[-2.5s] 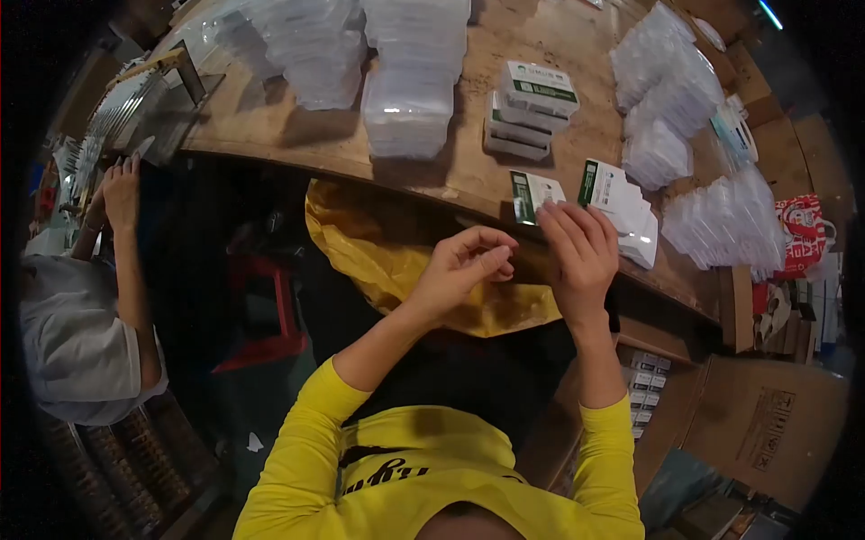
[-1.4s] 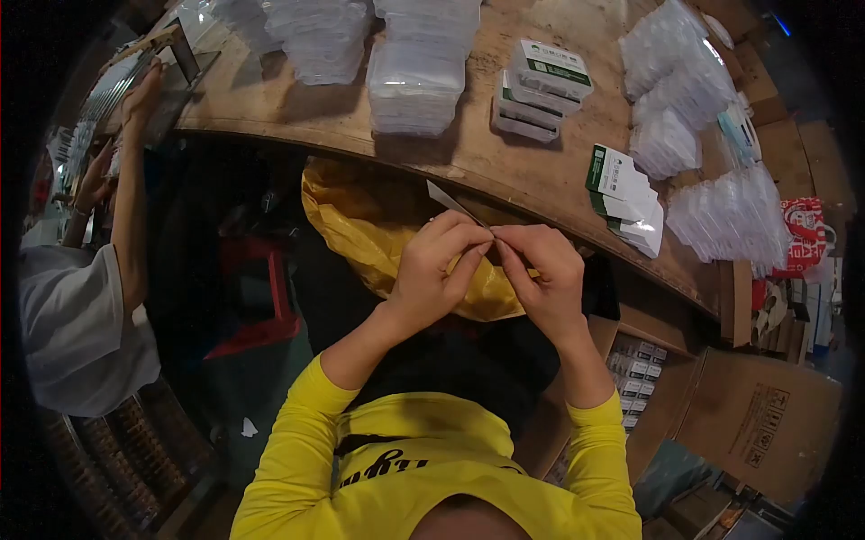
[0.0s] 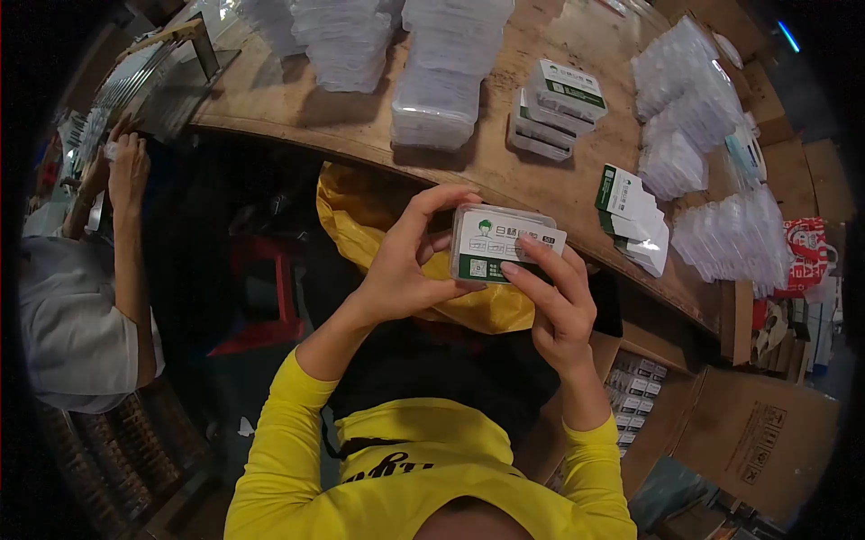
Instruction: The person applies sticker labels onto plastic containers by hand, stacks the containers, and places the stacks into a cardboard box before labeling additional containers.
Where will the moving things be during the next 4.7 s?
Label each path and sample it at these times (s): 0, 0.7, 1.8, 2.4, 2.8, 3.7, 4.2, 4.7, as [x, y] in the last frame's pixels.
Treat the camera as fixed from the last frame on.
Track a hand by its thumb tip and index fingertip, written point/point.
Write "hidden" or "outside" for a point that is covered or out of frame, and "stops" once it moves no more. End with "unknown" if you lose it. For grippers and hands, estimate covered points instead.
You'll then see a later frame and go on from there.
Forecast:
stack of labeled plastic containers: [551, 116] [551, 116] [559, 117] [584, 107] [598, 96] stops
clear plastic container: [503, 243] [504, 245] [576, 80] [598, 77] [619, 65] stops
green and white sticker label: [508, 247] [508, 250] [580, 73] [601, 72] [623, 61] stops
green and white sticker label: hidden hidden hidden hidden hidden hidden [617, 202] [550, 222]
left hand: [481, 291]/[468, 190] [482, 289]/[475, 204] [541, 51]/[563, 65] [557, 57]/[572, 64] [575, 52]/[587, 61] [586, 49]/[588, 46] [540, 253]/[547, 228] [522, 261]/[530, 257]
right hand: [531, 288]/[506, 268] [527, 288]/[507, 265] [632, 107]/[594, 92] [651, 105]/[611, 91] [655, 98]/[626, 87] [640, 126]/[633, 110] [605, 223]/[605, 212] [555, 257]/[548, 236]

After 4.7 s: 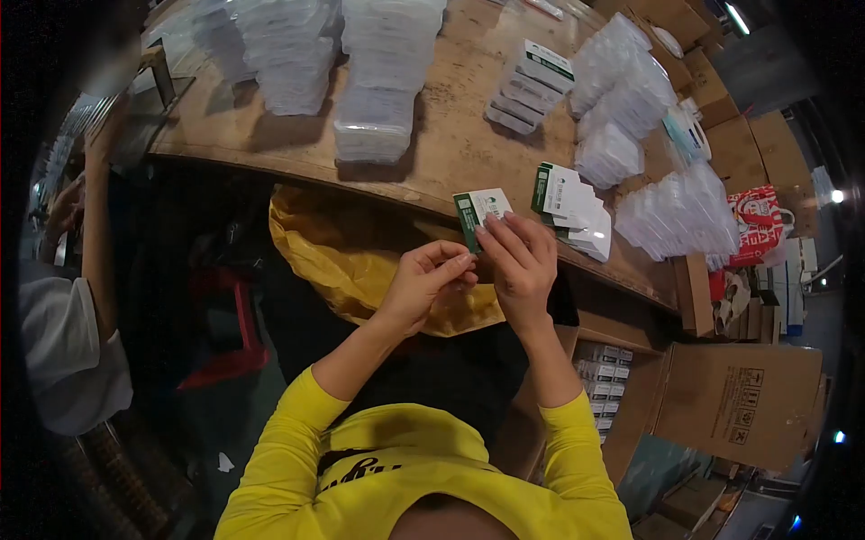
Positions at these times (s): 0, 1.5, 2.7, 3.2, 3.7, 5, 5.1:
clear plastic container: [374, 115] [376, 117] [446, 249] [492, 140] [500, 135] stops
green and white sticker label: [484, 217] [482, 235] [452, 253] [494, 136] [502, 130] stops
green and white sticker label: hidden hidden [546, 187] [562, 189] [549, 185] [457, 209] [445, 214]
left hand: [463, 258]/[470, 253] [364, 139]/[353, 95] [437, 299]/[408, 199] [481, 160]/[479, 127] [497, 202]/[494, 193] [445, 238]/[451, 233] [442, 238]/[448, 235]
right hand: [494, 251]/[485, 231] [509, 243]/[499, 236] [474, 285]/[451, 267] [542, 216]/[555, 190] [555, 212]/[550, 194] [479, 240]/[472, 219] [467, 245]/[467, 227]

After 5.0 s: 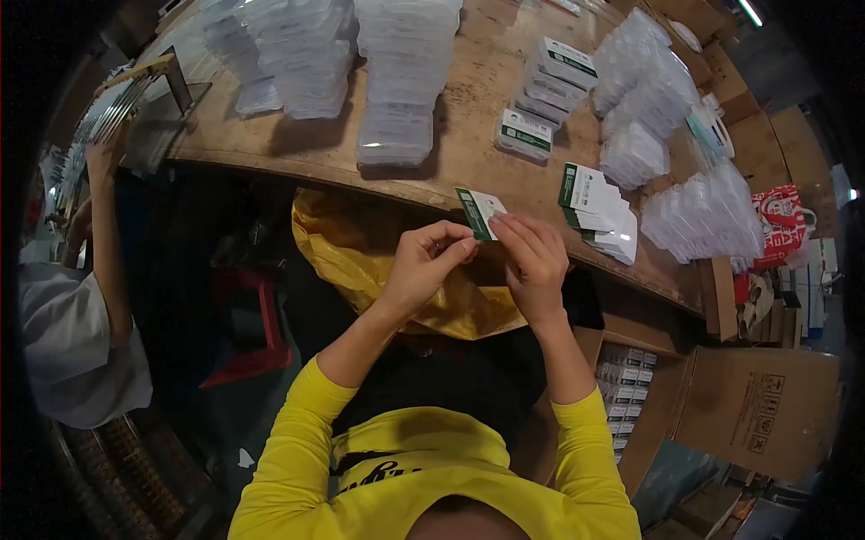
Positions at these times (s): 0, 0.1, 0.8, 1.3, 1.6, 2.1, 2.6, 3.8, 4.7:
clear plastic container: [396, 134] [396, 134] [396, 134] [400, 164] [453, 244] [459, 250] [457, 248] [529, 128] [529, 128]
green and white sticker label: [482, 215] [470, 221] [503, 203] [495, 206] [460, 239] [462, 252] hidden [531, 123] [531, 123]
green and white sticker label: [582, 189] [582, 189] [582, 189] [582, 189] [582, 189] [582, 189] [582, 189] [582, 190] [446, 220]
left hand: [470, 243]/[476, 238] [468, 243]/[473, 240] [379, 221]/[374, 206] [388, 191]/[367, 156] [444, 282]/[421, 219] [450, 295]/[420, 212] [449, 293]/[419, 210] [504, 213]/[508, 204] [470, 257]/[471, 250]
right hand: [505, 244]/[498, 224] [493, 250]/[493, 231] [539, 225]/[534, 217] [522, 233]/[511, 228] [489, 274]/[468, 253] [483, 283]/[465, 264] unknown

